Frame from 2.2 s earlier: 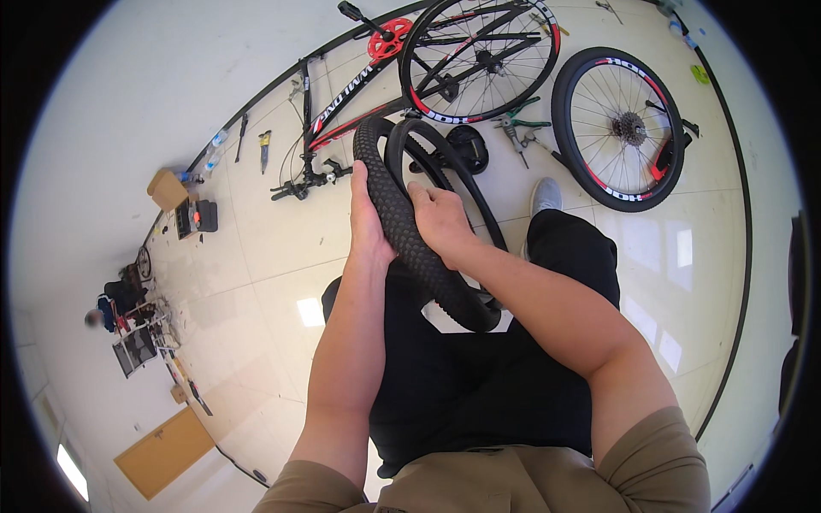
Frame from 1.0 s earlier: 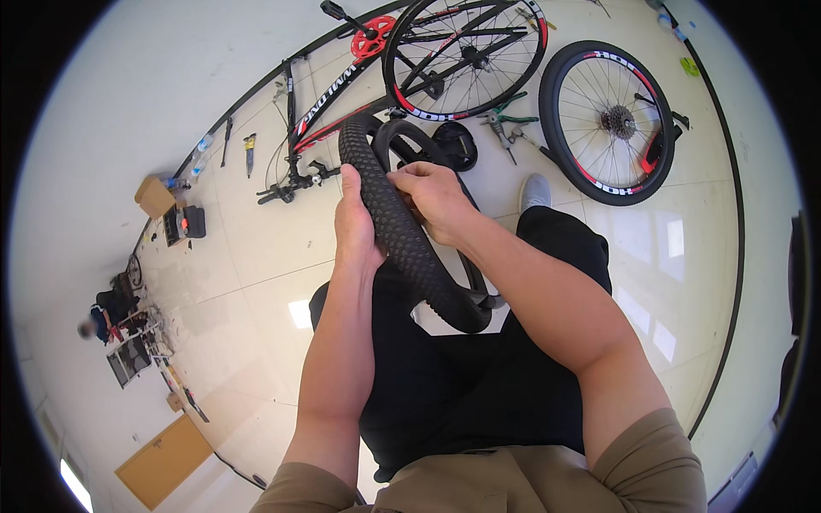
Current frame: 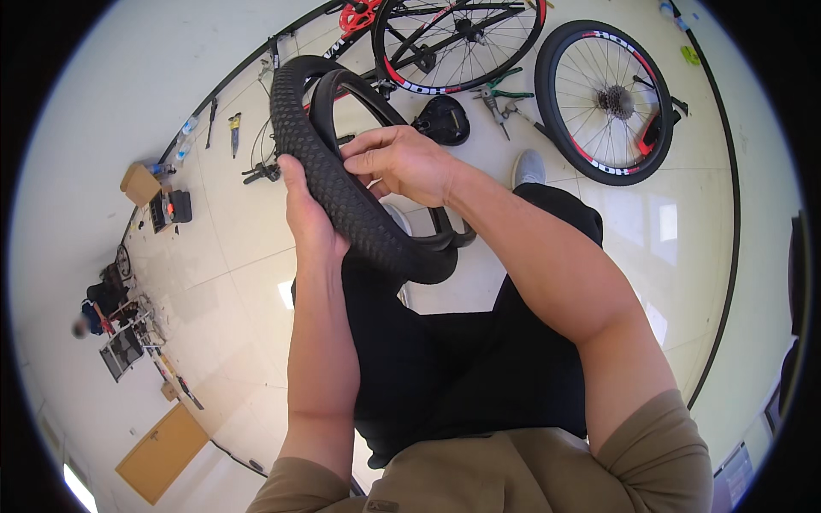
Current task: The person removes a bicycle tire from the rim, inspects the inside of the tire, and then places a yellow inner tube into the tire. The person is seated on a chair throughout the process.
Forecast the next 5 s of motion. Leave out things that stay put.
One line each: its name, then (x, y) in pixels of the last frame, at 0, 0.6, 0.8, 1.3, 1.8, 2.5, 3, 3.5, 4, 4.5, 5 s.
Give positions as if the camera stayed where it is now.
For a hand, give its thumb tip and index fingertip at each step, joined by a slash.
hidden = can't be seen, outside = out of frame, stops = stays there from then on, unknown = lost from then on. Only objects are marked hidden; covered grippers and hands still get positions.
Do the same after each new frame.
black knobby bicycle tire: (346, 186) (372, 203) (372, 210) (372, 211) (381, 207) (378, 206) (379, 207) (375, 209) (366, 210) (367, 208) (362, 198)
black rubber inner tube: (378, 113) (400, 129) (399, 130) (405, 132) (416, 137) (412, 140) (411, 141) (408, 145) (407, 140) (408, 138) (399, 134)
left hand: (278, 159)/(332, 143) (304, 153)/(342, 147) (288, 150)/(340, 148) (306, 144)/(357, 148) (316, 138)/(347, 148) (314, 143)/(345, 144) (327, 145)/(348, 147) (302, 142)/(326, 136) (275, 148)/(299, 150) (278, 143)/(300, 149) (351, 195)/(370, 198)
right hand: (346, 161)/(341, 161) (352, 186)/(361, 184) (353, 206)/(362, 197) (362, 188)/(368, 205) (384, 161)/(390, 188) (380, 158)/(386, 185) (385, 161)/(390, 189) (365, 163)/(361, 202) (402, 271)/(399, 233) (409, 272)/(409, 247) (381, 253)/(385, 230)

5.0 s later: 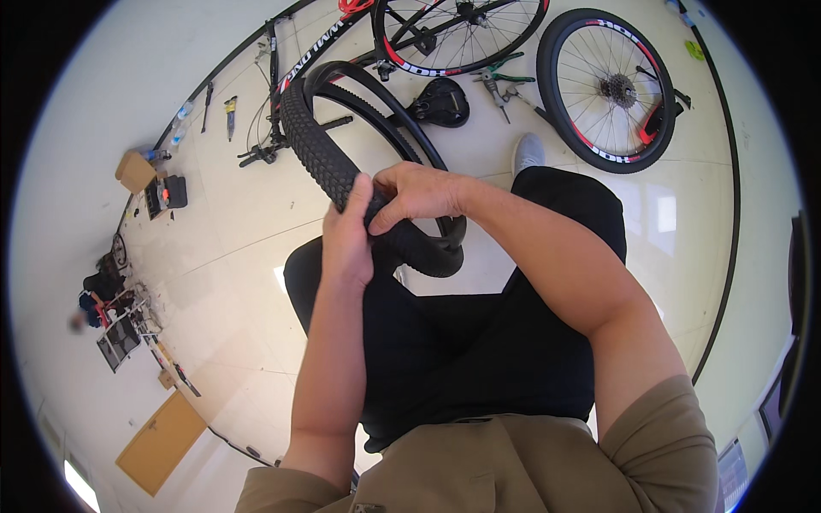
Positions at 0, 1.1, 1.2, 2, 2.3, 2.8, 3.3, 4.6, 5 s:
black knobby bicycle tire: (359, 177) (372, 206) (371, 210) (371, 210) (372, 202) (374, 199) (370, 194) (362, 192) (360, 191)
black rubber inner tube: (398, 113) (395, 136) (392, 139) (384, 131) (386, 126) (382, 121) (386, 125) (396, 125) (387, 120)
left hand: (348, 174)/(368, 177) (323, 176)/(347, 167) (319, 174)/(345, 166) (312, 177)/(341, 170) (313, 172)/(343, 167) (324, 165)/(347, 166) (362, 192)/(389, 193) (345, 185)/(374, 186) (343, 181)/(373, 181)
right hand: (378, 233)/(383, 209) (411, 223)/(409, 215) (415, 220)/(411, 211) (399, 249)/(419, 225) (397, 246)/(424, 222) (395, 244)/(421, 226) (391, 221)/(401, 204) (408, 258)/(414, 230) (408, 258)/(415, 229)

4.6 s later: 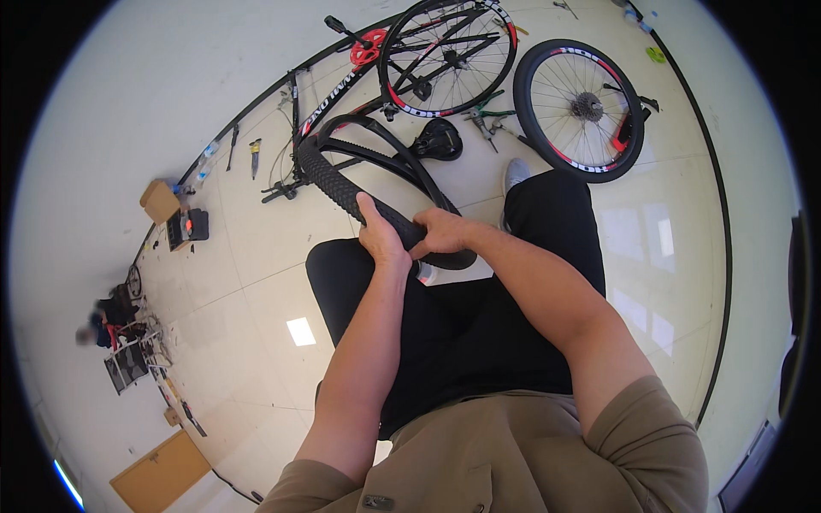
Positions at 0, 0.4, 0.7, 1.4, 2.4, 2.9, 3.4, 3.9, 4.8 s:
black knobby bicycle tire: (375, 203) (373, 202) (370, 205) (374, 200) (361, 208) (354, 198) (380, 203) (400, 196) (363, 198)
black rubber inner tube: (400, 147) (393, 143) (399, 147) (398, 143) (407, 159) (393, 137) (409, 163) (415, 166) (372, 153)
left hand: (361, 192)/(384, 201) (359, 189)/(383, 196) (334, 182)/(364, 186) (348, 184)/(365, 186) (334, 197)/(352, 197) (318, 196)/(338, 191) (357, 176)/(368, 177) (409, 201)/(399, 197) (375, 203)/(370, 202)
right hand: (414, 257)/(419, 237) (414, 256)/(420, 237) (419, 261)/(416, 236) (407, 260)/(415, 243) (406, 271)/(408, 243) (404, 268)/(408, 235) (410, 264)/(427, 244) (421, 256)/(434, 242) (432, 265)/(430, 235)

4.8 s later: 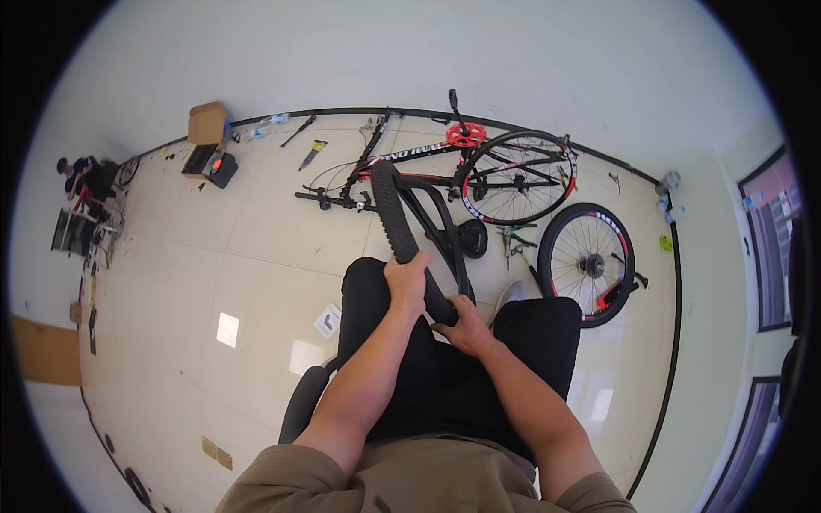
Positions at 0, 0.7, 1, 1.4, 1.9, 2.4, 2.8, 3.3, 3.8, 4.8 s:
black knobby bicycle tire: (416, 244) (415, 239) (405, 223) (425, 203) (424, 219) (422, 218) (418, 219) (417, 215) (414, 204) (414, 201)
black rubber inner tube: (444, 215) (458, 211) (454, 187) (475, 138) (477, 162) (480, 167) (475, 165) (470, 159) (477, 170) (479, 182)
left hand: (428, 253)/(423, 250) (405, 245)/(399, 246) (392, 247)/(390, 254) (397, 236)/(396, 238) (393, 231)/(392, 231) (396, 242)/(383, 230) (394, 244)/(381, 231) (402, 246)/(388, 231) (416, 244)/(397, 238) (413, 248)/(397, 235)
right hand: (434, 325)/(444, 301) (420, 319)/(431, 305) (421, 311)/(429, 294) (435, 296)/(438, 278) (430, 296)/(437, 278) (434, 303)/(431, 275) (452, 304)/(449, 284) (448, 310)/(450, 291) (422, 295)/(428, 280) (435, 300)/(435, 282)

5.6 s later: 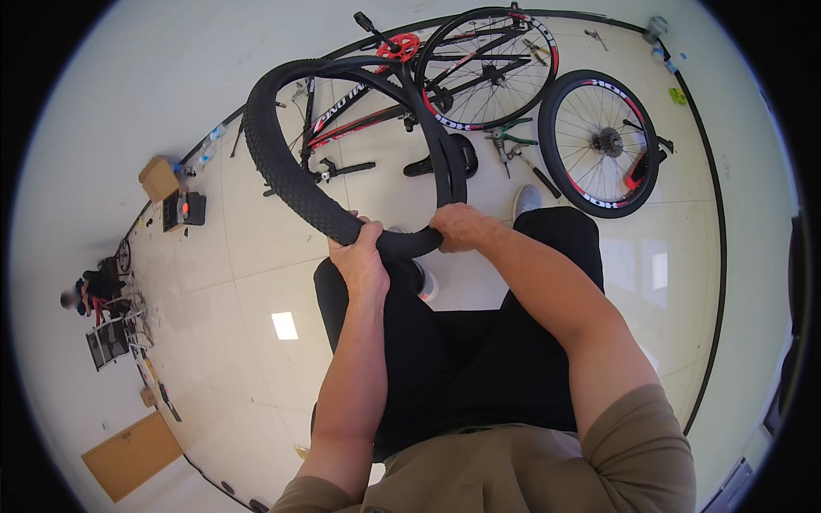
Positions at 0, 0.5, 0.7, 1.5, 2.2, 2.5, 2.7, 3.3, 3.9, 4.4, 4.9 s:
black rubber inner tube: (418, 105) (416, 102) (423, 103) (430, 104) (433, 109) (432, 113) stops
left hand: (379, 222)/(355, 211) (367, 211)/(344, 212) (361, 212)/(338, 212) (352, 211)/(329, 204) (354, 215)/(335, 206) (354, 215)/(336, 206) (356, 215)/(336, 205) (358, 212)/(340, 206) (367, 201)/(344, 199) (370, 202)/(345, 192) (368, 200)/(345, 191)
right hand: (447, 245)/(442, 236) (422, 250)/(424, 237) (413, 257)/(417, 240) (427, 254)/(412, 230) (436, 260)/(422, 229) (439, 260)/(427, 231) (442, 255)/(431, 235) (442, 264)/(435, 252) (418, 250)/(415, 231) (444, 238)/(427, 209) (438, 241)/(433, 221)

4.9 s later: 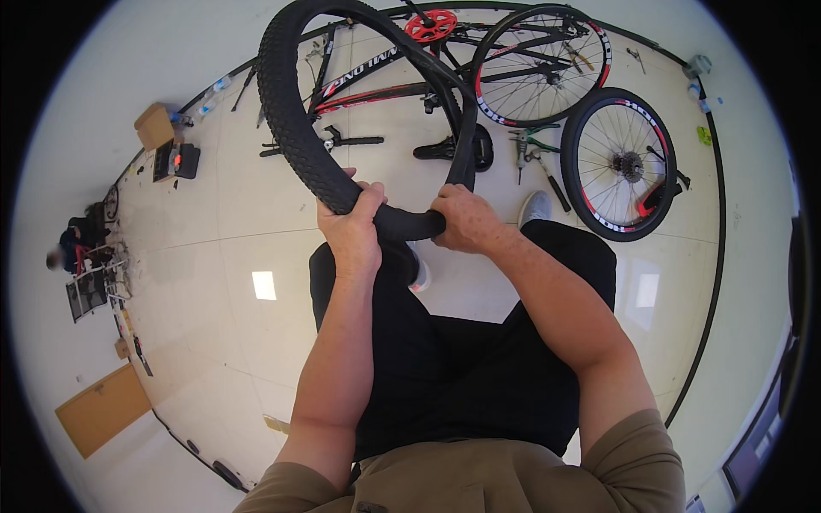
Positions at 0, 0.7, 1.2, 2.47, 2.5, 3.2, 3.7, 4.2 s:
black knobby bicycle tire: (366, 119) (370, 116) (373, 113) (372, 119) (371, 119) (378, 115) (378, 120) (392, 142)
black rubber inner tube: (468, 103) (466, 101) (465, 101) (467, 120) (467, 121) (459, 120) (455, 119) (465, 149)
right hand: (442, 238)/(439, 215) (439, 235)/(434, 218) (436, 240)/(434, 226) (424, 251)/(421, 215) (424, 250)/(421, 215) (430, 248)/(428, 230) (461, 225)/(441, 212) (444, 286)/(448, 256)

